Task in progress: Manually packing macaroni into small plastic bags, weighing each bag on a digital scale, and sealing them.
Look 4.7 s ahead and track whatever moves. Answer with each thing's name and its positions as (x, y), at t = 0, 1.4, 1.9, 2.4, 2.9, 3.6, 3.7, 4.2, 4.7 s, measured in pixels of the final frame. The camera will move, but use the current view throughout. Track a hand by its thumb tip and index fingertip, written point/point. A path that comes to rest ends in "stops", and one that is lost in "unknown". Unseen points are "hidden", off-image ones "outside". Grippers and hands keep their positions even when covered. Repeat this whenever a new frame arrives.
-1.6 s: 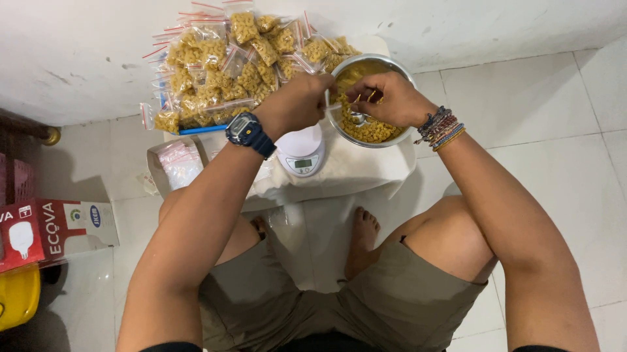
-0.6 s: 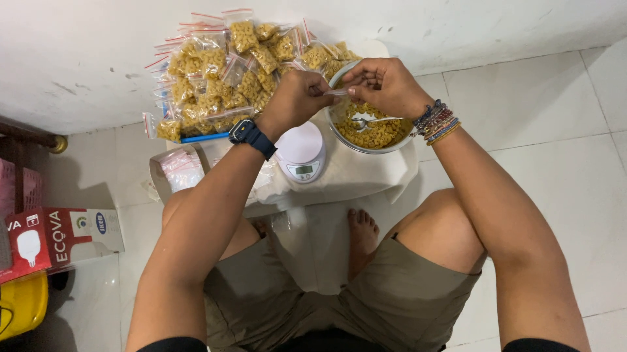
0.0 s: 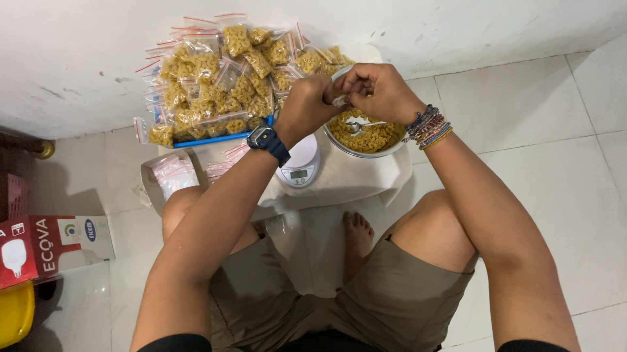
small clear zip bag: (339, 101) (344, 101) (345, 100) (351, 93) (353, 97) (352, 98) (352, 97) (348, 100) (348, 111)
metal spoon: (366, 124) (366, 124) (366, 124) (366, 124) (365, 122) (365, 125) (367, 125) (386, 112) (389, 93)
left hand: (348, 105)/(326, 105) (357, 115)/(355, 80) (359, 114)/(358, 83) (357, 106)/(351, 80) (359, 109)/(354, 83) (357, 110)/(353, 83) (357, 110)/(352, 84) (353, 112)/(348, 88) (354, 123)/(352, 99)
right hand: (351, 98)/(348, 95) (359, 95)/(351, 94) (361, 94)/(352, 92) (382, 97)/(380, 100) (390, 109)/(392, 106) (375, 120)/(371, 127) (377, 120)/(371, 123) (399, 102)/(395, 101) (407, 86)/(403, 85)

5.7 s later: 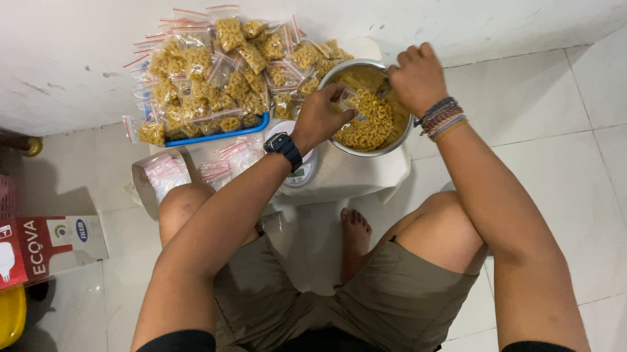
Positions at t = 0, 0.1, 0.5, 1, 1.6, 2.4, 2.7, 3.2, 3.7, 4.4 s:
metal spoon: (385, 87) (383, 95) (375, 124) (383, 114) (380, 94) (387, 72) (378, 100) (370, 120) (380, 113) (378, 90)
right hand: (399, 74)/(399, 74) (389, 86)/(394, 86) (385, 116)/(385, 119) (390, 103)/(389, 101) (400, 87)/(396, 83) (415, 63)/(411, 59) (398, 88)/(396, 84) (378, 114)/(378, 117) (390, 103)/(391, 102) (396, 84)/(393, 82)

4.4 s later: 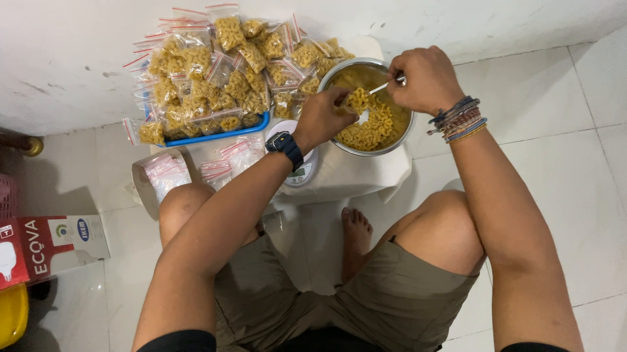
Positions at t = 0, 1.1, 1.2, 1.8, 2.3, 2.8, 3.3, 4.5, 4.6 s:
small clear zip bag: (349, 106) (350, 94) (349, 95) (349, 96) (351, 102) (351, 99) (355, 96) (360, 93) (360, 92)
metal spoon: (378, 88) (362, 116) (360, 117) (381, 106) (382, 85) (371, 72) (363, 117) (376, 114) (376, 114)
left hand: (353, 119)/(350, 92) (351, 104)/(345, 85) (351, 103)/(345, 84) (353, 109)/(341, 84) (355, 116)/(346, 89) (354, 115)/(345, 88) (355, 108)/(345, 83) (362, 116)/(358, 101) (362, 118)/(358, 99)
right hand: (397, 82)/(394, 80) (379, 110)/(376, 104) (373, 114)/(371, 113) (397, 96)/(395, 96) (401, 77)/(399, 76) (402, 59)/(400, 64) (396, 105)/(395, 109) (375, 85)/(371, 83) (373, 85)/(369, 82)

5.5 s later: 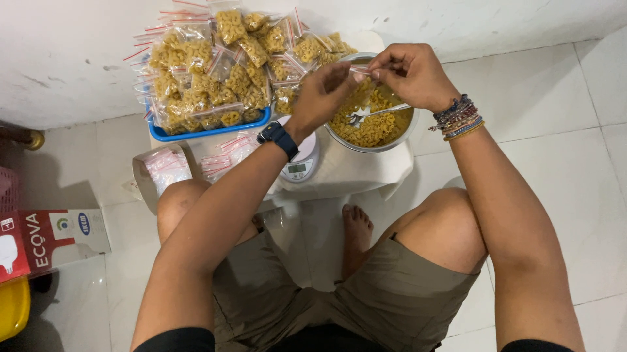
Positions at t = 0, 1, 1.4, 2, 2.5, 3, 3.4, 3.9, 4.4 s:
small clear zip bag: (360, 86) (296, 139) stops
left hand: (358, 84)/(352, 64) (339, 67)/(330, 44) (346, 76)/(337, 55) (351, 89)/(340, 74) (351, 111)/(352, 84) (352, 111)/(353, 81) (353, 113)/(353, 83) (349, 108)/(347, 82) (336, 86)/(328, 71)
right hand: (375, 76)/(371, 72) (307, 117)/(305, 118) (311, 116)/(310, 120) (315, 113)/(315, 111) (326, 111)/(325, 103) (333, 111)/(331, 106) (336, 113)/(335, 109) (330, 108)/(329, 106) (314, 114)/(308, 103)

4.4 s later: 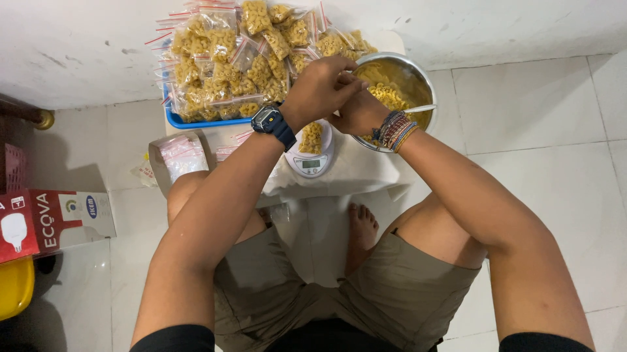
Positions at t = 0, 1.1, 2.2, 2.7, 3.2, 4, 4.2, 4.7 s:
small clear zip bag: (312, 137) (309, 137) (376, 92) (376, 93) stops
left hand: (361, 85)/(353, 69) (362, 87)/(355, 69) (380, 89)/(384, 88) (378, 88)/(380, 87) (379, 89)/(380, 93) (380, 93)/(383, 95) (382, 93)/(386, 89) (375, 85)/(376, 83)
right hand: (333, 112)/(327, 101) (330, 113)/(329, 113) (397, 79)/(391, 59) (399, 88)/(400, 86) (399, 88)/(402, 89) (388, 90)/(394, 89) (391, 89)/(395, 88) (386, 91)/(392, 89)

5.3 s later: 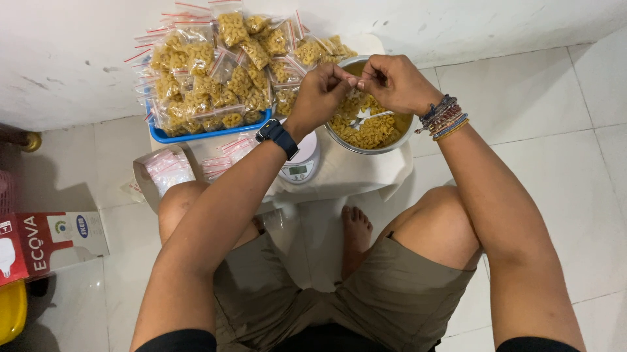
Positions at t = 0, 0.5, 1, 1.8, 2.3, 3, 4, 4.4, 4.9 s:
small clear zip bag: (353, 97) (352, 71) (345, 37) (329, 44) (329, 37) stops
small clear zip bag: hidden hidden hidden hidden hidden (299, 93) (362, 90) (363, 84) (364, 83)
left hand: (354, 83)/(352, 82) (342, 63)/(339, 47) (282, 100)/(278, 97) (258, 135)/(252, 136) (254, 135)/(251, 136) (284, 98)/(293, 89) (365, 86)/(358, 89) (372, 92)/(355, 94) (357, 83)/(350, 86)
right hand: (362, 86)/(369, 89) (364, 65)/(371, 71) (359, 44)/(357, 42) (347, 56)/(332, 30) (361, 59)/(346, 33) (339, 80)/(333, 67) (374, 81)/(377, 66) (367, 83)/(369, 82) (373, 82)/(375, 75)

